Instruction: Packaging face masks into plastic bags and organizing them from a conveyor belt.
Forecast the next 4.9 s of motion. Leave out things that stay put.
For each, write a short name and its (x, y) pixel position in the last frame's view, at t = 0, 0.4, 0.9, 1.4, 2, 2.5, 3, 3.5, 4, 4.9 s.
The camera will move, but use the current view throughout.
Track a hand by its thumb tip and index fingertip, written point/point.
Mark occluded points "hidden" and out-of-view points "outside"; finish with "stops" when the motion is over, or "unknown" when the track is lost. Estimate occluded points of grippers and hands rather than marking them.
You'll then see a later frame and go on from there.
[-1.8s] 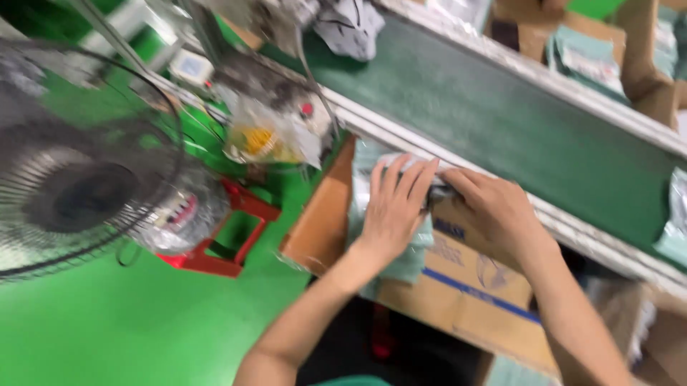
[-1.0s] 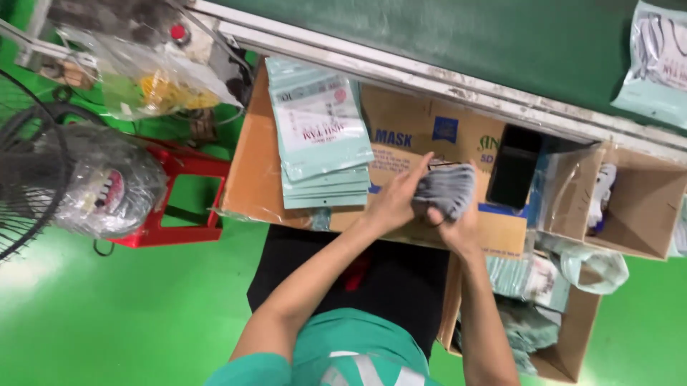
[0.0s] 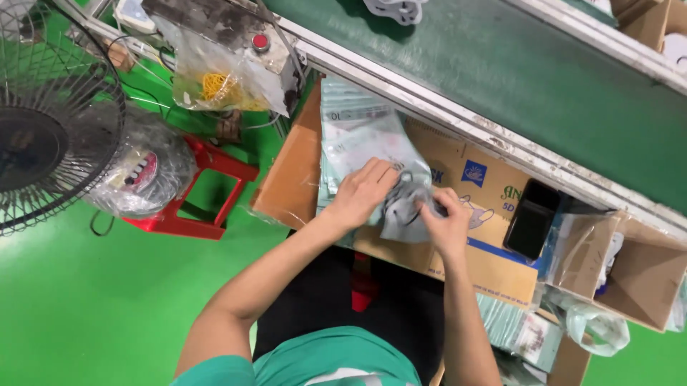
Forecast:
stack of grey face masks: (406, 209) (427, 200) (429, 178) (433, 213) (438, 263) (444, 257) (612, 103) stops
mint green plastic mask bag: (376, 159) (442, 162) (425, 166) (452, 232) (452, 249) (451, 248) (614, 111) stops
stack of empty mint green bags: (354, 139) (354, 139) (354, 139) (354, 139) (354, 139) (354, 139) (354, 139) (357, 158) (362, 166) (365, 174)
mint green plastic mask bag: hidden (365, 149) (365, 149) (365, 149) (365, 149) (365, 149) (365, 149) (358, 162) (364, 175) (369, 181)
left hand: (389, 189)/(394, 182) (409, 196)/(401, 176) (428, 214)/(426, 198) (455, 228)/(462, 204) (441, 224)/(440, 218) (459, 233)/(456, 226) (392, 200)/(394, 185) (325, 161)/(317, 141) (336, 187)/(318, 159) (332, 157)/(305, 130)
right hand: (421, 203)/(428, 199) (449, 205)/(452, 199) (444, 218)/(443, 214) (457, 241)/(462, 227) (500, 235)/(502, 225) (469, 244)/(471, 231) (524, 195)/(519, 188) (379, 192)/(394, 162) (389, 212)/(401, 186) (403, 169)/(409, 147)

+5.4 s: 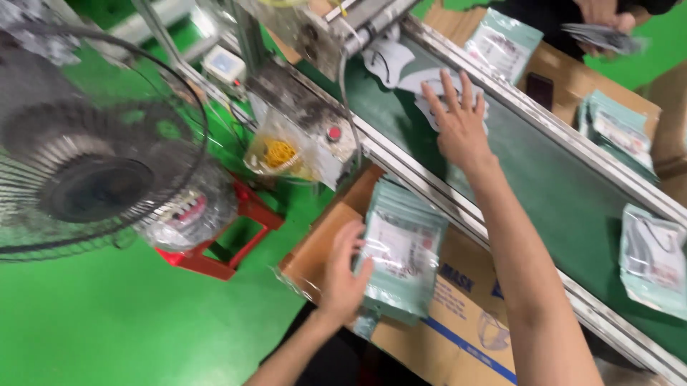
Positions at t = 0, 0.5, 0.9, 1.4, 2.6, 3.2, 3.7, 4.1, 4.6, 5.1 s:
stack of grey face masks: (451, 99) (502, 268) (526, 346) (528, 361) (436, 320) (457, 317) (468, 296) (477, 325) (494, 375) outside
mint green plastic mask bag: (400, 254) (392, 243) (392, 243) (392, 243) (407, 257) (440, 268) (447, 283) (462, 337) (469, 349) (463, 360)
left hand: (370, 259)/(361, 226) (458, 264)/(470, 235) (473, 334)/(493, 297) (490, 371)/(495, 298) (416, 292)/(423, 288) (443, 315)/(440, 292) (458, 349)/(458, 333) (484, 351)/(497, 329) (466, 330)/(469, 321) (477, 357)/(475, 346)
right hand: (450, 135)/(428, 89) (510, 289)/(533, 257) (489, 357)/(550, 321) (486, 359)/(552, 334) (444, 306)/(446, 296) (467, 317)/(480, 307) (460, 331)/(459, 322) (485, 354)/(492, 355) (521, 362)/(526, 363) (483, 363)/(485, 353)

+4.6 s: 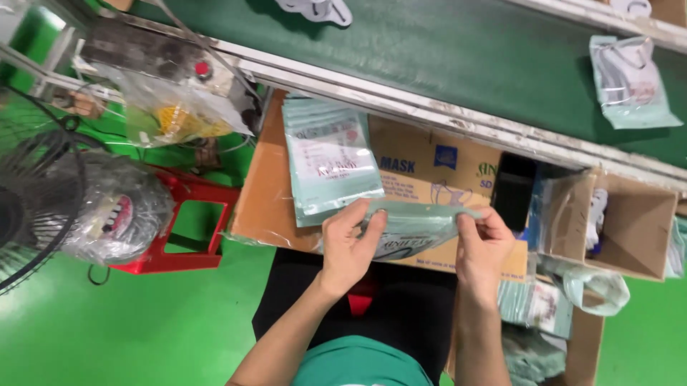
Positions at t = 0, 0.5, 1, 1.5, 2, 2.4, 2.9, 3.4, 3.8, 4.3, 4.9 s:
stack of grey face masks: (317, 10) (317, 10) (317, 10) outside (439, 202) (451, 219) (451, 219) (411, 207) (386, 209) (415, 205) (370, 203)
left hand: (386, 216)/(387, 207) (409, 234)/(405, 226) (378, 227)/(375, 200) (336, 205)/(326, 175) (420, 215)/(412, 173) (435, 250)/(424, 182) (427, 232)/(427, 181) (339, 215)/(344, 200) (344, 217)/(344, 207) (333, 213)/(336, 191) (348, 198)/(349, 192)
right hand: (464, 216)/(468, 216) (435, 234)/(434, 225) (563, 169)/(562, 153) (325, 26)/(300, 5) (435, 223)/(469, 168) (464, 214)/(471, 189) (453, 226)/(460, 206) (434, 206)/(432, 201) (413, 200)/(404, 192) (437, 201)/(426, 190) (388, 196)/(389, 184)

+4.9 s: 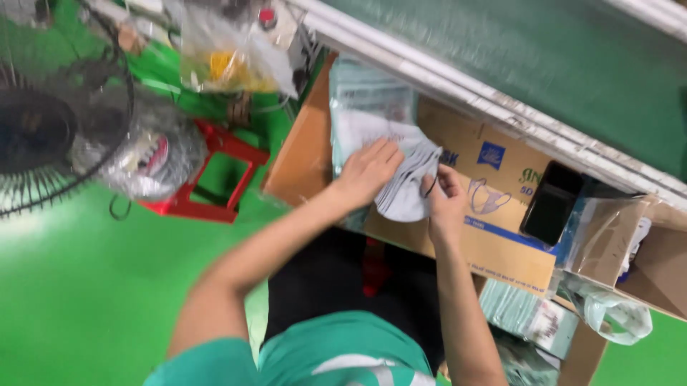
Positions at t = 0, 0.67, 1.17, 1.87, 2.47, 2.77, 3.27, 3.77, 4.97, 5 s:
stack of grey face masks: (408, 180) (447, 183) (454, 166) (466, 235) (474, 244) (479, 247) (498, 240) hidden hidden hidden
mint green plastic mask bag: (381, 145) (447, 145) (442, 157) (443, 221) (462, 234) (468, 235) (500, 236) hidden hidden hidden
stack of grey face masks: hidden hidden hidden outside outside outside outside outside (472, 231) (472, 233)
left hand: (390, 169)/(393, 163) (424, 182)/(405, 146) (443, 213)/(444, 201) (433, 202)/(436, 195) (463, 215)/(460, 213) (474, 227)/(474, 221) (495, 229)/(488, 209) (401, 193)/(399, 165) (459, 250)/(469, 184) (459, 250)/(468, 183)
right hand: (427, 178)/(430, 166) (459, 192)/(463, 184) (460, 204)/(460, 199) (512, 222)/(527, 215) (498, 228)/(498, 225) (487, 233)/(483, 234) (529, 252)/(528, 254) (423, 63)/(438, 7) (459, 241)/(519, 203) (460, 241)/(520, 204)

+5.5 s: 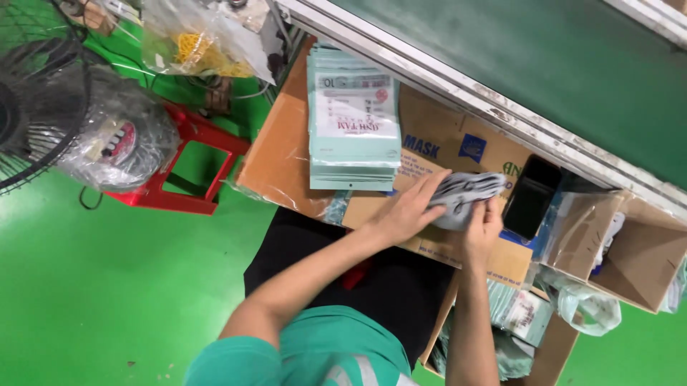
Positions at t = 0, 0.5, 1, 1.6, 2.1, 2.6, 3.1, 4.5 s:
stack of grey face masks: (466, 196) (396, 166) (404, 186) (402, 173) (418, 146) (426, 183) (437, 235) hidden
mint green plastic mask bag: (354, 116) (368, 112) (379, 135) (382, 133) (413, 142) (431, 204) (439, 220) hidden
left hand: (440, 204)/(445, 168) (375, 156)/(379, 148) (400, 150)/(405, 143) (397, 174)/(385, 147) (418, 211)/(416, 194) (433, 206)/(445, 185) (403, 187)/(404, 183) (355, 135)/(334, 104)
right hand: (476, 200)/(480, 182) (428, 161)/(425, 147) (418, 177)/(419, 168) (421, 173)/(436, 158) (426, 180)/(423, 171) (429, 219)/(436, 205) (484, 200)/(485, 205) outside

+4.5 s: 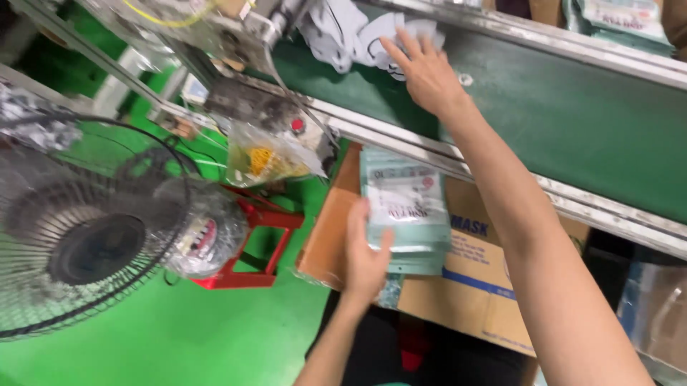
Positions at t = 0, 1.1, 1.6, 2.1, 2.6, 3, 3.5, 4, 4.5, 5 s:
stack of grey face masks: (399, 45) (507, 312) (606, 343) (562, 325) (445, 285) (458, 275) (441, 256) (454, 256) (478, 328) (480, 363)
mint green plastic mask bag: (406, 206) (406, 206) (416, 219) (405, 216) (414, 231) (445, 218) (417, 222) (461, 255) (498, 314) (479, 341)
left hand: (388, 229)/(368, 202) (490, 316)/(489, 255) (421, 261)/(425, 249) (403, 253)/(411, 245) (425, 258)/(430, 252) (454, 281)/(454, 271) (437, 265)/(432, 249) (473, 357)/(476, 346) (467, 312)/(472, 299) (461, 316)/(463, 307)
right hand: (416, 77)/(388, 44) (479, 323)/(545, 280) (594, 326)/(580, 314) (547, 295)/(533, 291) (451, 273)/(451, 261) (473, 271)/(477, 261) (479, 286)/(474, 274) (496, 295)/(493, 286) (528, 322)/(548, 306) (530, 314)/(530, 316)

